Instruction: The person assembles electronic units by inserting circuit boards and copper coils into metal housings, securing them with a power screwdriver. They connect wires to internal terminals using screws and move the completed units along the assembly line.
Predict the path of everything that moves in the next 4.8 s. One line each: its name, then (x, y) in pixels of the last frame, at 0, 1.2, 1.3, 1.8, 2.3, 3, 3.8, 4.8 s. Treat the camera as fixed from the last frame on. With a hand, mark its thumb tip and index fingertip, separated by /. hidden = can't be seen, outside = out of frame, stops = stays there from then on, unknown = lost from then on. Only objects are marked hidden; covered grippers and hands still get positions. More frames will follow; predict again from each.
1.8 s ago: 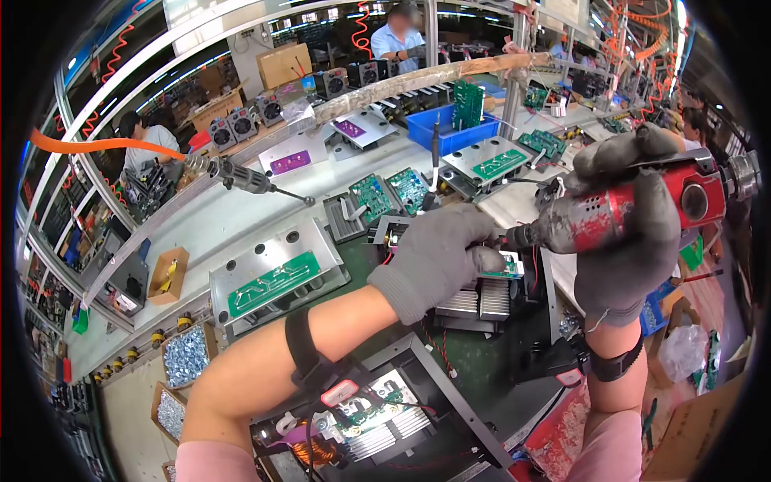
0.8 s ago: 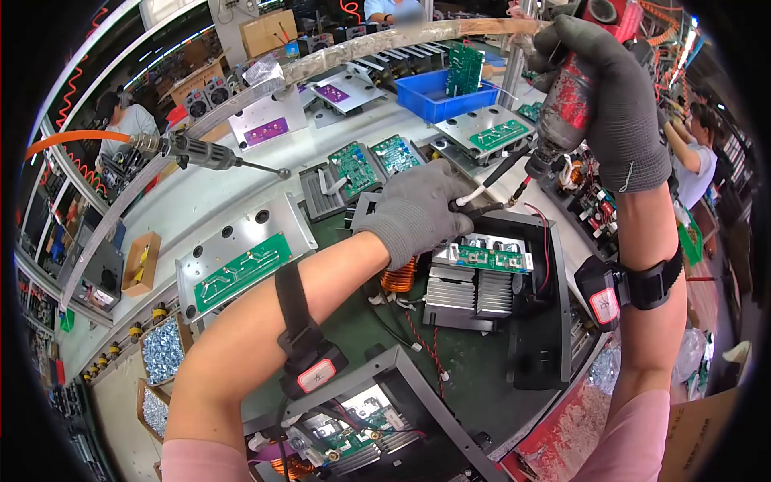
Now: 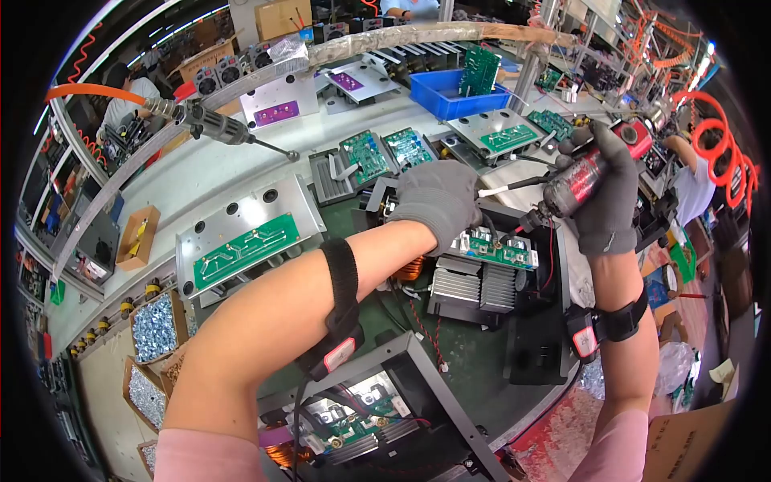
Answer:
red pneumatic screwdriver: (590, 172) (550, 144) (553, 152) (579, 154) (749, 206) (752, 253) (686, 191) (594, 194)
left hand: (472, 215)/(456, 198) (475, 210)/(453, 198) (472, 211)/(452, 203) (431, 192)/(430, 185) (482, 166)/(475, 194) (521, 143)/(477, 142) (525, 235)/(508, 213) (471, 255)/(452, 228)
right hand: (599, 127)/(583, 131) (521, 137)/(511, 116) (529, 140)/(518, 109) (546, 133)/(543, 105) unknown

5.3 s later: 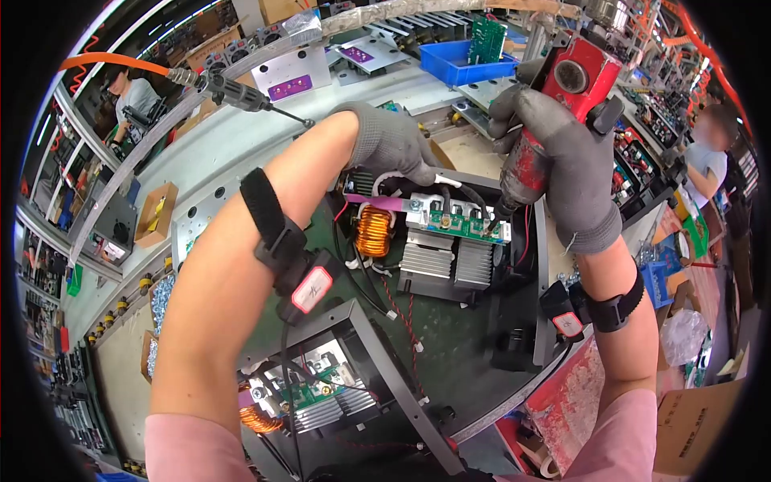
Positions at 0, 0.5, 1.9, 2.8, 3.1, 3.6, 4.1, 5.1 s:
red pneumatic screwdriver: (554, 114) (536, 116) hidden hidden hidden hidden hidden hidden
grey long-shaft pneumatic driver: (239, 95) (239, 95) (239, 95) (254, 81) (236, 71) (87, 313) (365, 356) (375, 342)
metal housing with coil and side rails: (331, 392) (331, 392) (331, 392) (331, 392) (331, 392) (331, 392) (322, 393) (310, 394)
left hand: (429, 190)/(433, 174) (403, 195)/(405, 176) (122, 351)/(131, 343) (172, 354)/(167, 339) (162, 362)/(161, 343) (202, 447)/(168, 373) (215, 411)/(181, 380) (223, 406)/(188, 378)
right hand: (523, 95)/(515, 86) (515, 95)/(488, 104) (633, 338)/(656, 307) (243, 111)/(263, 86) (219, 101)/(240, 77) unknown

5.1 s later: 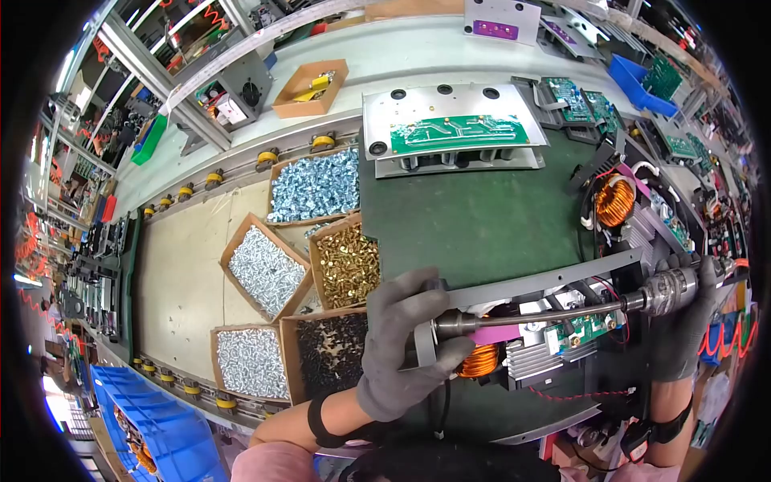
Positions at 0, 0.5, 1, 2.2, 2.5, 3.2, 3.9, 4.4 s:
grey long-shaft pneumatic driver: (663, 293) (666, 295) hidden (713, 246) (713, 246) (719, 245) (712, 243) (721, 243)
metal housing with coil and circuit board: (638, 217) (638, 217) (638, 217) (644, 239) (647, 238) (651, 235) (657, 236) (663, 234)
left hand: (466, 344)/(442, 298) (453, 355)/(442, 300) (407, 397)/(433, 316) (619, 178)/(598, 134) (621, 180)/(600, 136) (620, 179)/(600, 138) (614, 178)/(600, 137) (613, 182)/(600, 135)

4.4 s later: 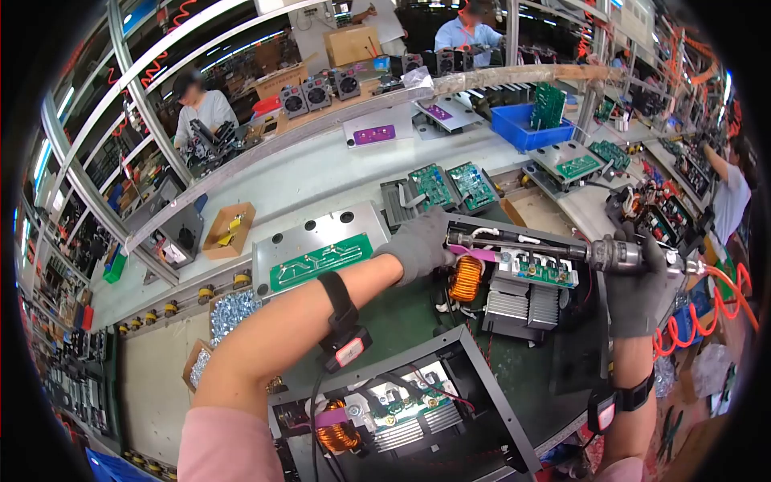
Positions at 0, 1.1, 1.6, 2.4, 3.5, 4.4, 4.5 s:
grey long-shaft pneumatic driver: (613, 255) (496, 336) (504, 334) (287, 123) (298, 156) stops
metal housing with coil and side rails: (404, 416) (398, 419) (392, 423) (381, 413) (388, 423) (380, 425) (381, 418)
metal housing with coil and circuit board: (525, 287) (472, 286) (472, 286) (472, 286) (472, 286) (522, 335) (494, 369)
left hand: (453, 263)/(435, 222) (307, 432)/(284, 382) (302, 432)/(282, 389) (295, 428)/(276, 392) (303, 430)/(275, 388) (292, 368)/(299, 325) (299, 364)/(305, 321)
right hand: (652, 239)/(640, 229) (522, 283)/(504, 268) (575, 257)/(533, 222) (264, 146)/(272, 103) (307, 176)/(311, 133) (628, 386)/(634, 354) (592, 449)/(617, 398)

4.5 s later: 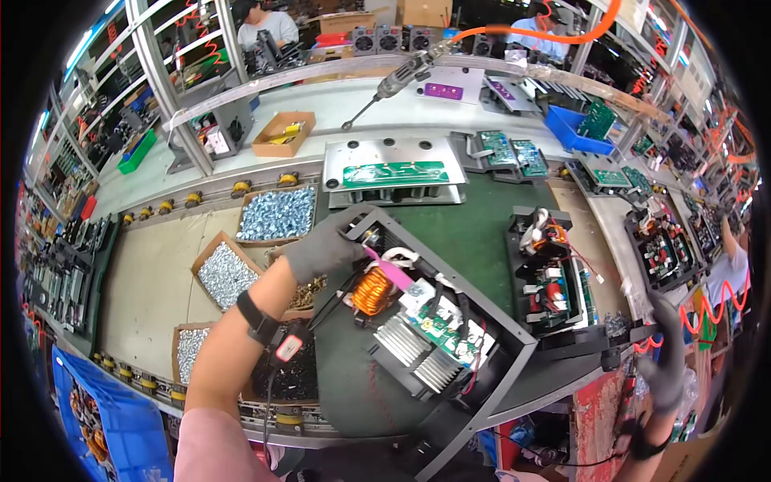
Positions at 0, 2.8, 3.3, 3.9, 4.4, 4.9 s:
metal housing with coil and side rails: (431, 328) hidden hidden (607, 269) stops
green conveyor pallet: (464, 253) hidden hidden (556, 283) (556, 272) (556, 272)
green conveyor pallet: (82, 271) (83, 271) (91, 277) (114, 275) (170, 296) (238, 328)
left hand: (364, 257)/(382, 216) (96, 314)/(87, 317) (99, 318)/(93, 327) (126, 321)/(122, 338) (223, 370)/(214, 373) (351, 431)/(352, 411)
right hand: (626, 363)/(641, 325) (414, 314)/(421, 304) (420, 312)/(424, 308) (556, 367)/(561, 368) (473, 337)/(471, 330) (424, 365)/(417, 350)

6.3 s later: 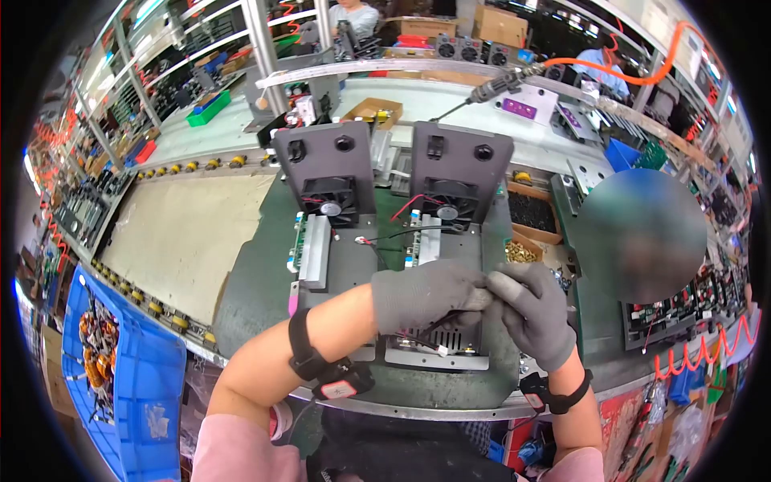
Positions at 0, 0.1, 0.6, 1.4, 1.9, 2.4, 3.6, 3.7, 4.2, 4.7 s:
copper coil with wire leads: hidden hidden hidden hidden hidden (74, 347) (238, 291) (252, 290) (306, 288) (404, 312)
left hand: (496, 298)/(491, 312) (493, 300)/(485, 314) (250, 328)/(249, 307) (135, 380)/(124, 342) (133, 378)/(126, 338) (94, 350)/(85, 316) (187, 269)/(205, 237) (199, 269)/(223, 250) (267, 262)/(287, 251) (382, 301)/(387, 280)
right hand: (504, 303)/(491, 280) (508, 301)/(499, 280) (419, 346)/(414, 331) (438, 330)/(437, 311) (432, 333)/(431, 316) (438, 338)/(432, 319) (450, 314)/(440, 291) (464, 315)/(457, 287) (491, 305)/(490, 278) (547, 302)/(546, 285)

